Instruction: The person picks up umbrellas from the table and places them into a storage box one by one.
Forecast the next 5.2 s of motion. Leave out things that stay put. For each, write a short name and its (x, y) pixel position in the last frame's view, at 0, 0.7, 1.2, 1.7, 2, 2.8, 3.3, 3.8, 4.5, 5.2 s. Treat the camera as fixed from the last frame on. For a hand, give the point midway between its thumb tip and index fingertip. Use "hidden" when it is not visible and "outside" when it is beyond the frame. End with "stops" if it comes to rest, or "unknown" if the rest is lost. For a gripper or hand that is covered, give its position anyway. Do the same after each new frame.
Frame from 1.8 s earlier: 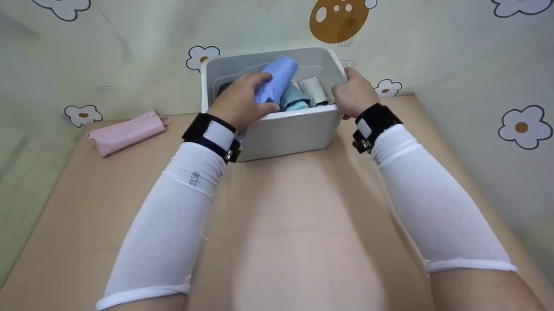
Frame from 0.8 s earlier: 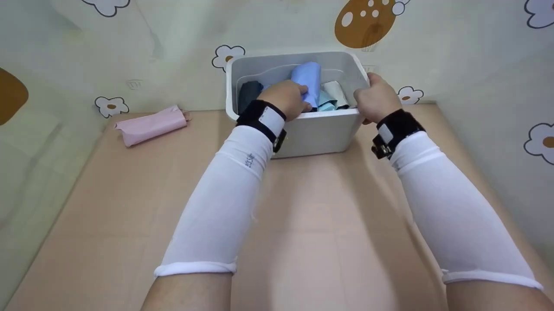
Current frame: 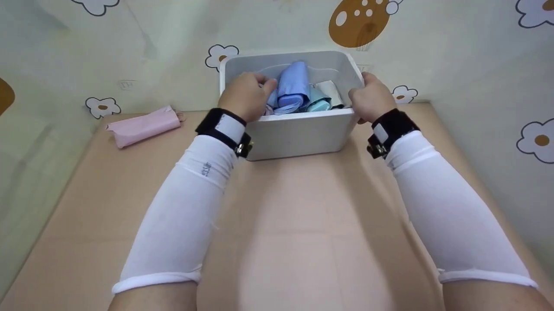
pink folded umbrella: (145, 127) (145, 127) (145, 127) (147, 124) (149, 129) (145, 140) (144, 140) (145, 138) (149, 126) (165, 90)
left hand: (272, 86) (173, 107) (152, 130) (147, 133) (150, 131) (166, 156) (160, 157) (160, 153) (162, 139) (177, 108)

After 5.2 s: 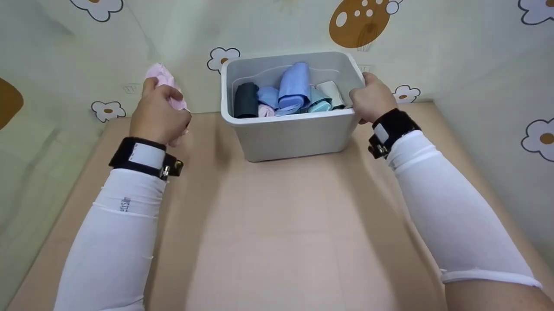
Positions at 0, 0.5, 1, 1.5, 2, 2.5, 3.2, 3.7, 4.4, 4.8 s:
pink folded umbrella: (168, 93) (192, 69) (236, 62) (251, 70) (268, 80) (272, 87) stops
left hand: (179, 110) (204, 89) (245, 83) (260, 88) (275, 95) (281, 97) (279, 102) (293, 101) (283, 104) (291, 100)

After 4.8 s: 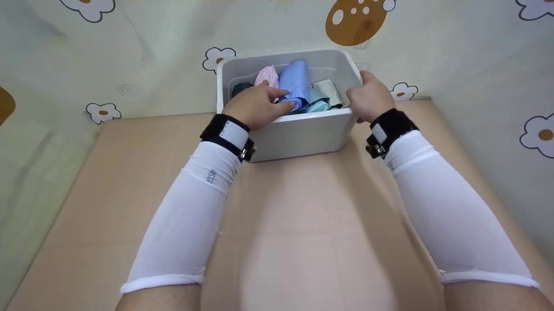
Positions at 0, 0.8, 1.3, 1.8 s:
left hand: (288, 100) (284, 97) (282, 95) (274, 103)

